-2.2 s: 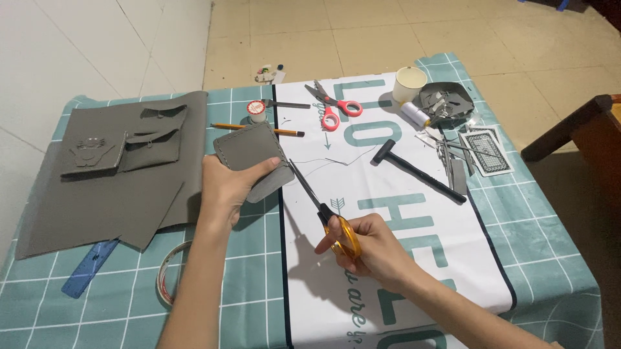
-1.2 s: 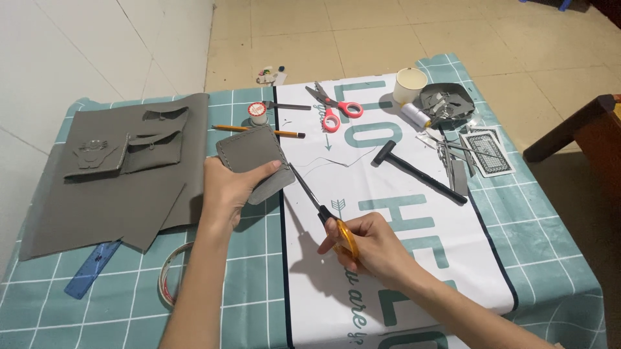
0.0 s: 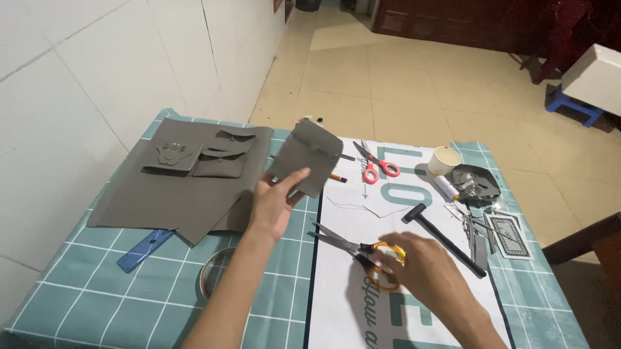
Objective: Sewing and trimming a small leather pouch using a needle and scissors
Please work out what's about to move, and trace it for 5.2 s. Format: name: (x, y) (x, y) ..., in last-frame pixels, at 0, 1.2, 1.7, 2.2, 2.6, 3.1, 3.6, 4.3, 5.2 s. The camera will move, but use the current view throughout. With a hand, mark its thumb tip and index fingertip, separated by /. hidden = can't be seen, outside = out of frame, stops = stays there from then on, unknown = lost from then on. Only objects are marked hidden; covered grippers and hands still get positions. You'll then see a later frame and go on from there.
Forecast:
small gray stitched leather pouch: (306, 158) (361, 198) (361, 215) (363, 211) (361, 215) (360, 213) (358, 210) (344, 186) (328, 168)
left hand: (308, 173)/(301, 165) (317, 168)/(360, 176) (352, 189)/(356, 198) (359, 199)/(359, 192) (357, 197)/(355, 200) (356, 197)/(355, 201) (357, 199)/(352, 198) (339, 181)/(333, 176) (330, 174)/(332, 170)
right hand: (376, 256)/(380, 246) (381, 199)/(380, 181) (375, 206)/(364, 185) (389, 189)/(370, 180) (369, 204)/(366, 187) (373, 196)/(371, 186) (378, 185)/(373, 174) (370, 200)/(370, 184) (380, 276)/(396, 271)

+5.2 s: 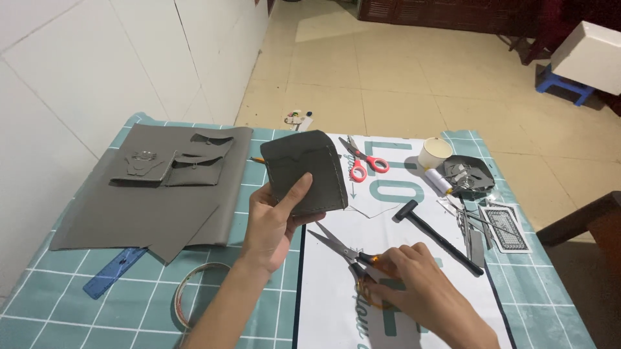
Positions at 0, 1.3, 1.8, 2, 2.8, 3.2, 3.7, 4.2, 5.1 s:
small gray stitched leather pouch: (305, 174) (322, 155) (309, 165) (308, 166) (300, 166) (296, 164) (294, 162) (309, 172) (297, 231)
orange-handled scissors: (357, 262) (375, 215) (366, 217) (366, 218) (362, 225) (358, 227) (355, 228) (362, 227) (363, 236)
left hand: (307, 182)/(310, 176) (345, 176)/(339, 169) (340, 196)/(325, 184) (337, 194)/(325, 191) (333, 198)/(321, 195) (330, 197)/(322, 190) (328, 196)/(322, 190) (340, 206)/(331, 195) (313, 211)/(335, 218)
right hand: (368, 286)/(386, 280) (396, 244)/(336, 228) (385, 250)/(338, 231) (378, 249)/(338, 231) (371, 252)/(344, 252) (365, 255)/(344, 261) (358, 254)/(344, 262) (373, 251)/(343, 255) (343, 277)/(361, 218)

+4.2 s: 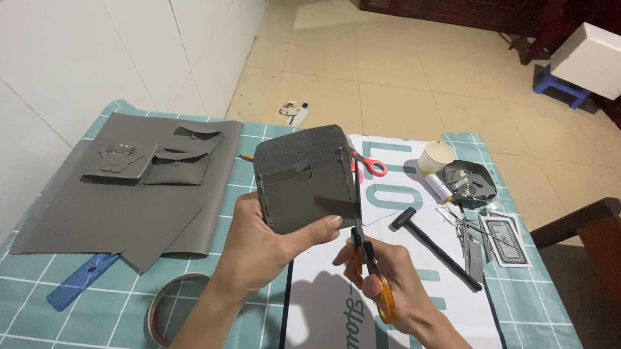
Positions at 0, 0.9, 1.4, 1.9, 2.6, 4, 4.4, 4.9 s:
small gray stitched leather pouch: (305, 180) (289, 258) (285, 294) (302, 195) (296, 193) (303, 200) (301, 198) (309, 203)
orange-handled scissors: (362, 244) (362, 255) (377, 267) (365, 253) (344, 248) (352, 250) (350, 249) (358, 250)
left hand: (339, 222)/(328, 208) (308, 236)/(334, 242) (279, 273)/(331, 278) (335, 217)/(334, 195) (322, 212)/(322, 191) (331, 219)/(328, 199) (331, 217)/(328, 198) (332, 223)/(326, 203)
right hand: (373, 276)/(338, 270) (338, 300)/(360, 231) (355, 268)/(375, 215) (359, 272)/(341, 263) (343, 263)/(330, 293) (362, 269)/(314, 260) (351, 267)/(350, 301) (347, 262)/(352, 300)

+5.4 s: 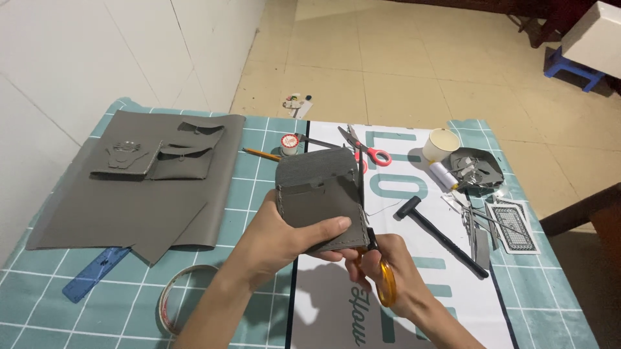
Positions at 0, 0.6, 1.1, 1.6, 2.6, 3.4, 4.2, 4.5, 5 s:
small gray stitched leather pouch: (321, 201) (327, 205) (322, 202) (328, 206) (321, 208) (319, 209) (338, 188) (340, 187) (340, 179)
orange-handled scissors: (370, 236) (374, 232) (371, 233) (374, 231) (373, 226) (389, 208) (426, 198) (423, 198) (419, 199)
left hand: (349, 221)/(349, 204) (355, 227)/(351, 207) (350, 225)/(349, 210) (354, 230)/(354, 213) (350, 232)/(349, 205) (340, 227)/(344, 204) (337, 201)/(329, 188) (332, 195)/(328, 184) (331, 205)/(318, 174)
right hand: (374, 251)/(353, 273) (375, 246)/(357, 275) (367, 253)/(366, 284) (363, 242)/(380, 281) (371, 252)/(374, 278) (393, 222)/(355, 238) (376, 203)/(371, 202) (374, 201)/(369, 200) (371, 209)/(367, 203)

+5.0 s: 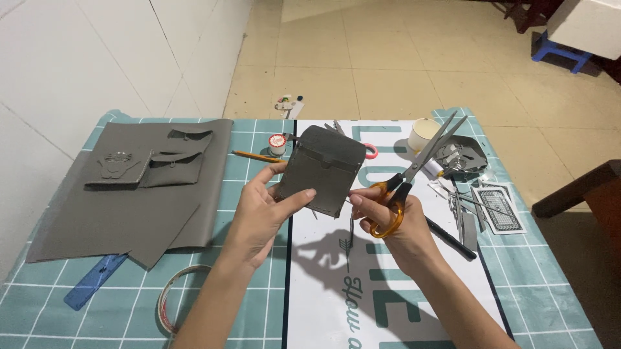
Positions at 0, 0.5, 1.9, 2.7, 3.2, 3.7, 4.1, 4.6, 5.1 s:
small gray stitched leather pouch: (321, 172) (314, 195) (300, 198) (277, 169) (274, 166) (281, 168) (290, 169) (296, 172) (294, 174)
orange-handled scissors: (400, 186) (410, 181) (407, 184) (360, 196) (333, 225) (340, 215) (346, 209) (346, 209) (344, 216)
left hand: (314, 197)/(301, 169) (314, 183)/(309, 175) (308, 181)/(305, 175) (286, 164)/(277, 153) (306, 186)/(279, 152) (310, 188)/(290, 159) (316, 194)/(295, 163) (320, 199)/(301, 168) (313, 189)/(301, 161)
right hand: (354, 199)/(351, 194) (358, 188)/(355, 179) (355, 194)/(354, 187) (376, 203)/(316, 214) (341, 247)/(303, 246) (349, 234)/(310, 237) (355, 225)/(314, 230) (355, 225)/(311, 233) (352, 236)/(312, 235)

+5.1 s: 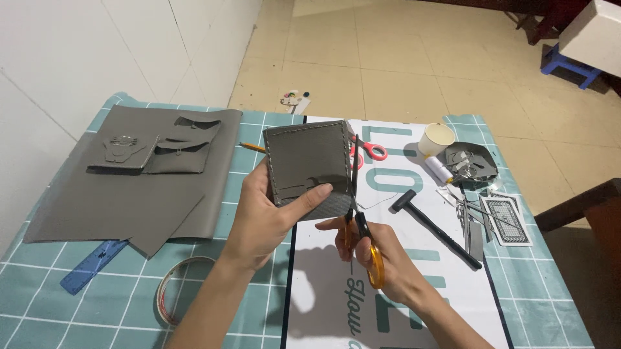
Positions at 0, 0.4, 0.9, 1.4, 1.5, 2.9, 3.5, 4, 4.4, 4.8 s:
small gray stitched leather pouch: (309, 171) (310, 171) (308, 169) (299, 172) (299, 172) (317, 188) (312, 183) (320, 189) (325, 194) (324, 194)
orange-handled scissors: (356, 217) (357, 218) (357, 219) (352, 221) (351, 221) (363, 216) (360, 215) (365, 214) (369, 212) (369, 210)
left hand: (328, 187)/(316, 157) (327, 190)/(313, 158) (328, 188)/(311, 157) (322, 177)/(309, 154) (322, 177)/(309, 156) (338, 193)/(329, 173) (335, 188)/(325, 176) (342, 195)/(335, 183) (345, 198)/(337, 192) (347, 198)/(340, 189)
right hand: (366, 238)/(320, 233) (363, 237)/(321, 235) (363, 241)/(324, 236) (346, 236)/(353, 270) (346, 236)/(354, 271) (368, 233)/(355, 260) (354, 228)/(332, 245) (360, 233)/(365, 265) (369, 228)/(363, 260) (376, 227)/(376, 260)

